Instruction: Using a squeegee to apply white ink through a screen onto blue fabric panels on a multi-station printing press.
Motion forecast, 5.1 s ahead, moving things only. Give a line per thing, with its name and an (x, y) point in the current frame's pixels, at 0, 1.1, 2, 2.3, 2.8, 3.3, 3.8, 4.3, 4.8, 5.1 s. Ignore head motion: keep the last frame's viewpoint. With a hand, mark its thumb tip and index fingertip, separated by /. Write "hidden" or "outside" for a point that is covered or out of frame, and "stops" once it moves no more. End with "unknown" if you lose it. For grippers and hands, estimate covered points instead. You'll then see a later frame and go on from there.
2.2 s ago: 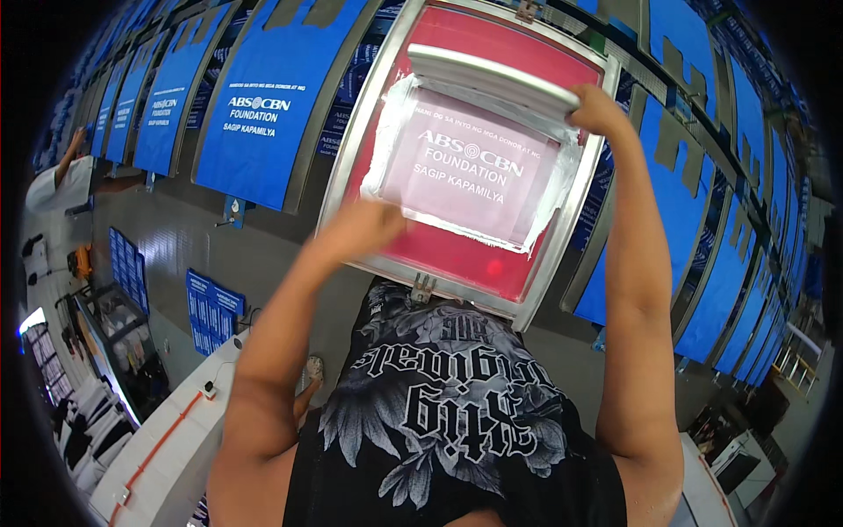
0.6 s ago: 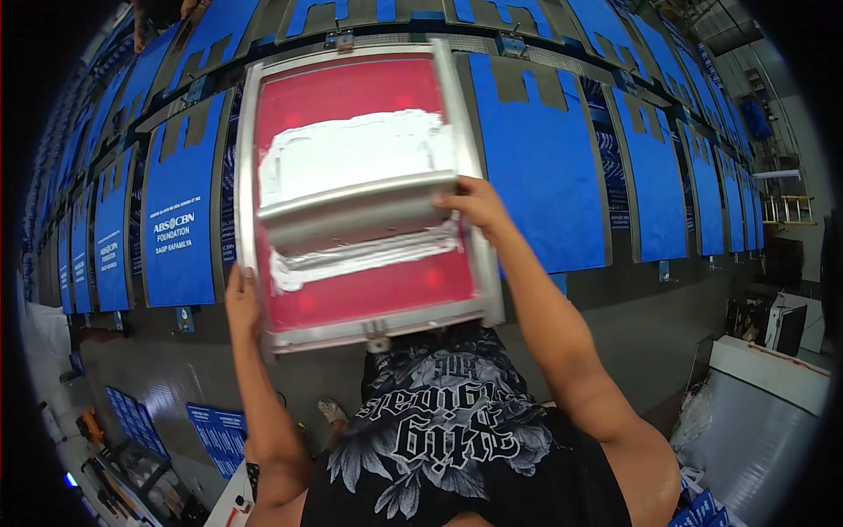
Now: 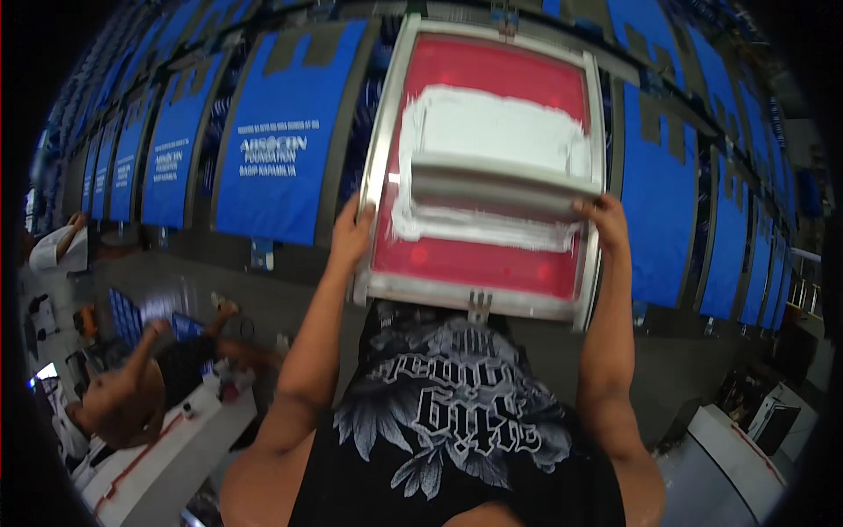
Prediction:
metal-framed red printing screen: (487, 166) (488, 163) (488, 163) (488, 163) (488, 163) (488, 163) (491, 161) (480, 164) (506, 167) (625, 207)
metal-handled squeegee: (502, 190) (509, 186) (494, 221) (504, 125) (503, 140) (497, 90) (489, 120) (487, 223) (521, 196) (642, 238)
left hand: (370, 204)/(363, 192) (431, 171)/(440, 158) (417, 217)/(426, 199) (444, 128)/(440, 113) (443, 139)/(440, 123) (460, 284)/(437, 295) (488, 311)/(481, 332) (469, 303)/(453, 318) (373, 213)/(371, 208) (557, 235)/(539, 220)
right hand: (574, 205)/(576, 193) (581, 203)/(570, 183) (570, 228)/(556, 203) (571, 155)/(560, 138) (570, 166)/(560, 148) (572, 116)/(562, 96) (559, 150)/(538, 126) (563, 237)/(563, 216) (590, 209)/(588, 200) (692, 263)/(690, 248)

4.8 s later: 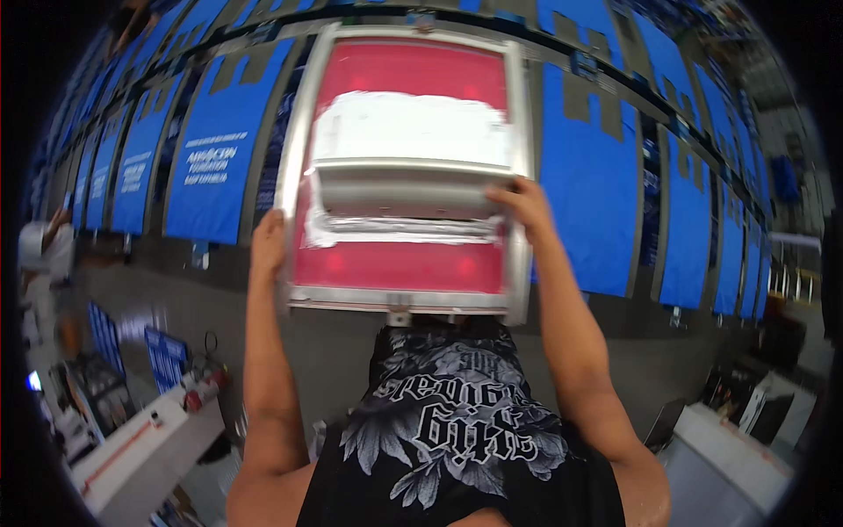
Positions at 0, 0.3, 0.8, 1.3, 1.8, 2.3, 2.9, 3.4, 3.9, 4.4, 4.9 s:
metal-framed red printing screen: (407, 166) (547, 195) (581, 201) (578, 206) (579, 205) (583, 212) (596, 203) stops
metal-handled squeegee: (412, 190) (568, 224) (592, 229) (591, 220) (590, 211) (590, 221) (607, 194) (598, 275) (598, 276) (601, 278) (613, 145)
left hand: (276, 218)/(280, 215) (453, 226)/(438, 213) (496, 233)/(481, 224) (497, 223)/(483, 214) (498, 218)/(471, 209) (501, 222)/(474, 207) (560, 186)/(563, 172) (543, 278)/(554, 257) (545, 263)/(556, 249) (551, 268)/(561, 250) (585, 139)/(576, 107)
right hand: (488, 195)/(489, 187) (631, 245)/(629, 230) (643, 240)/(639, 229) (645, 232)/(642, 220) (646, 229)/(642, 217) (645, 235)/(642, 223) (649, 213)/(643, 199) (641, 283)/(635, 265) (642, 279)/(633, 261) (646, 281)/(639, 262) (656, 167)/(645, 152)

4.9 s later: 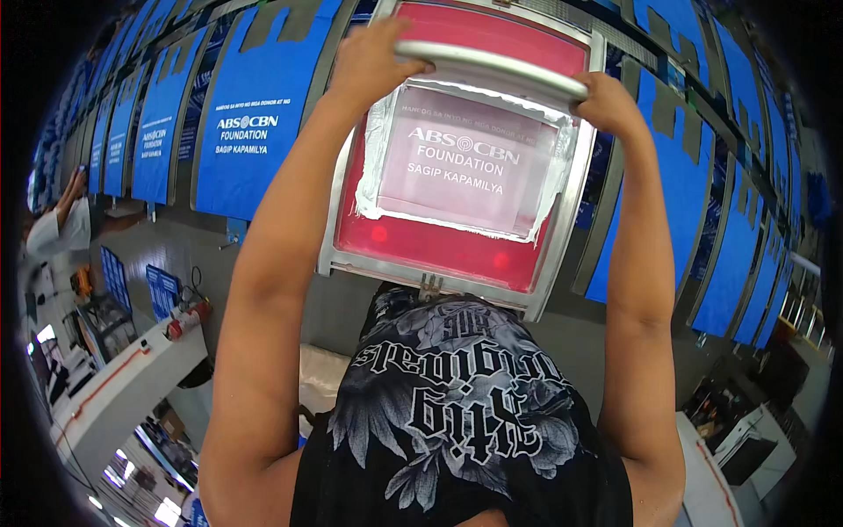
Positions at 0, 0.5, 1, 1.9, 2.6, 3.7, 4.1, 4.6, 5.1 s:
metal-framed red printing screen: (462, 152) (471, 147) (478, 135) (469, 149) stops
metal-handled squeegee: (490, 72) (477, 59) (449, 248) (489, 198) (461, 240) (493, 105) (490, 136) (475, 184) (494, 49)
left hand: (425, 68)/(409, 34) (440, 306)/(433, 321) (449, 297)/(439, 318) (437, 307)/(429, 307) (391, 235)/(386, 209) (417, 104)/(414, 86) (412, 128)/(417, 111) (398, 170)/(410, 149) (414, 123)/(390, 107)
right hand: (585, 107)/(573, 88) (548, 83)/(535, 61) (506, 273)/(495, 246) (562, 239)/(569, 219) (555, 267)/(554, 243) (579, 147)/(570, 125) (571, 176)/(562, 147) (560, 219)/(550, 192) (589, 96)/(583, 76)

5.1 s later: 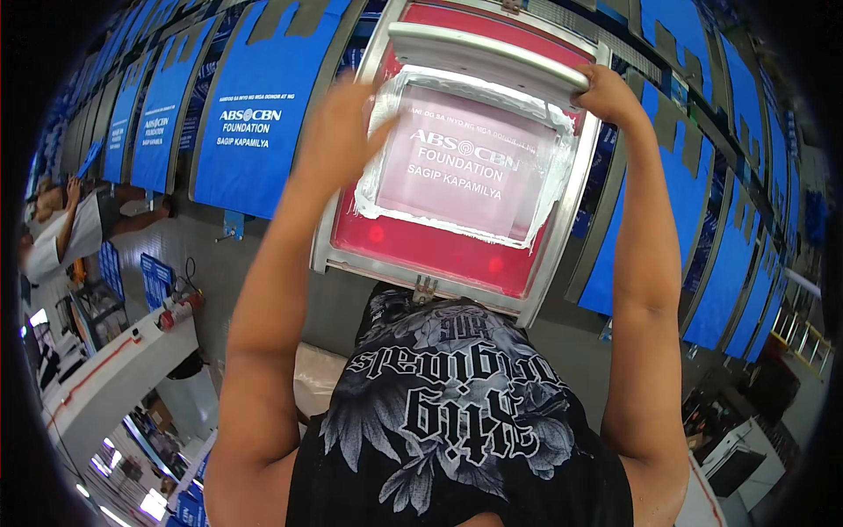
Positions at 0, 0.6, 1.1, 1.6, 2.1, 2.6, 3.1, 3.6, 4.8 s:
metal-framed red printing screen: (464, 154) (474, 151) (466, 145) (467, 155) (297, 130) (272, 123) (277, 130) (278, 119) (278, 119)
metal-handled squeegee: (489, 58) (480, 82) (446, 224) (490, 169) (304, 158) (268, 142) (279, 136) (260, 189) (241, 183)
left hand: (410, 128)/(388, 113) (444, 315)/(433, 333) (437, 295)/(426, 315) (335, 192)/(327, 177) (200, 188)/(204, 176) (189, 169)/(195, 161) (196, 162)/(202, 155) (200, 195)/(198, 165) (205, 176)/(210, 159)
right hand: (579, 105)/(573, 85) (551, 114)/(534, 87) (525, 258)/(528, 230) (563, 207)/(569, 190) (353, 175)/(369, 153) (306, 145)/(325, 127) (315, 140)/(334, 125) (304, 205)/(301, 181) (304, 189)/(296, 164)

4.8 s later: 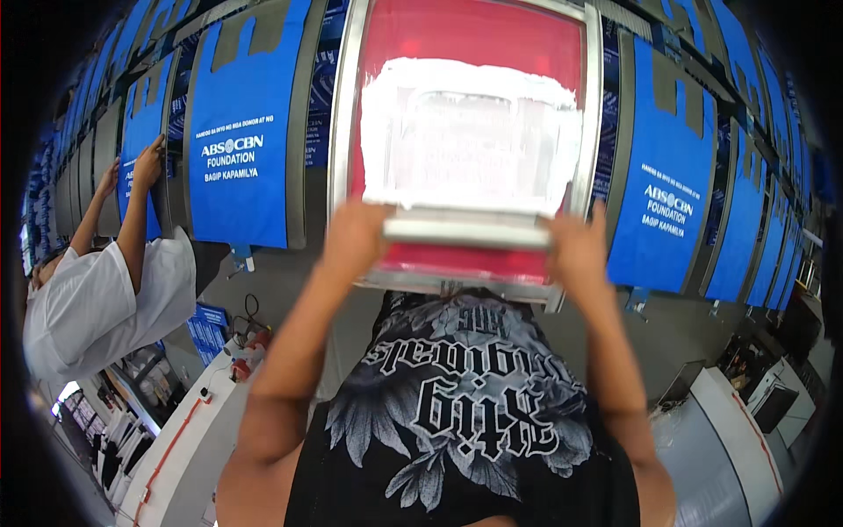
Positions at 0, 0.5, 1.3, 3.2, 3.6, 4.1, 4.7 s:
metal-framed red printing screen: (468, 140) (468, 140) (468, 140) (649, 190) (720, 273) (738, 243) (732, 245)
metal-handled squeegee: (468, 229) (469, 216) (474, 59) (643, 246) (712, 296) (732, 257) (730, 245)
left hand: (383, 218)/(394, 196) (386, 207)/(394, 185) (437, 278)/(419, 273) (487, 191)/(473, 162) (672, 257)/(662, 238) (701, 260)/(688, 244) (700, 250)/(685, 238)
right hand: (560, 238)/(542, 209) (561, 228)/(547, 202) (570, 82)/(556, 60) (667, 284)/(669, 267) (725, 328)/(728, 316) (754, 278)/(753, 266) (754, 259)/(752, 248)

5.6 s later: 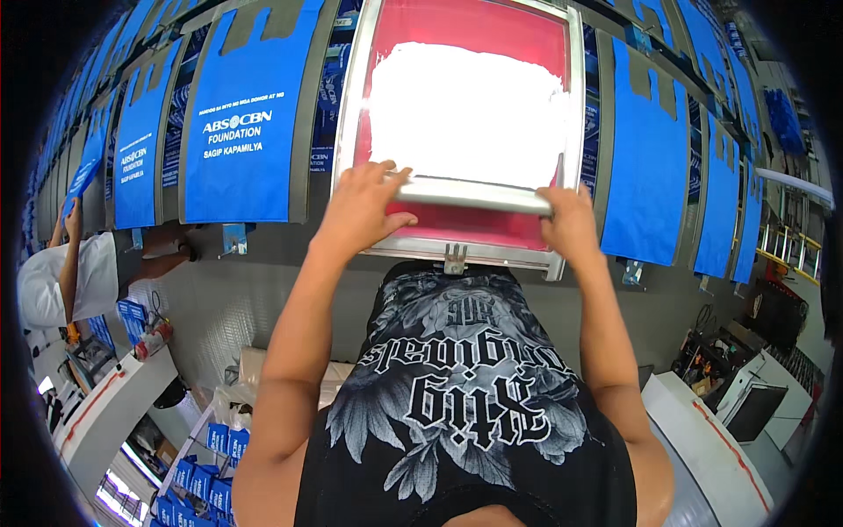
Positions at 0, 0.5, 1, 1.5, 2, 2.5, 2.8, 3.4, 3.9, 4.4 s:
metal-handled squeegee: (472, 195) (468, 96) (474, 117) (474, 108) (476, 101) (477, 127) (479, 48) (462, 38) (459, 202) (458, 147)
left hand: (404, 207)/(405, 176) (401, 113)/(405, 91) (405, 118)/(408, 100) (400, 111)/(402, 94) (410, 105)/(409, 87) (409, 125)/(410, 109) (418, 40)/(401, 12) (463, 276)/(457, 296) (457, 266)/(446, 287) (318, 175)/(312, 175)
right hand: (550, 217)/(543, 194) (544, 122)/(533, 104) (553, 140)/(540, 119) (549, 133)/(535, 114) (556, 129)/(541, 108) (554, 153)/(541, 131) (558, 71)/(545, 56) (530, 51)/(510, 33) (519, 217)/(508, 192) (528, 161)/(530, 153)

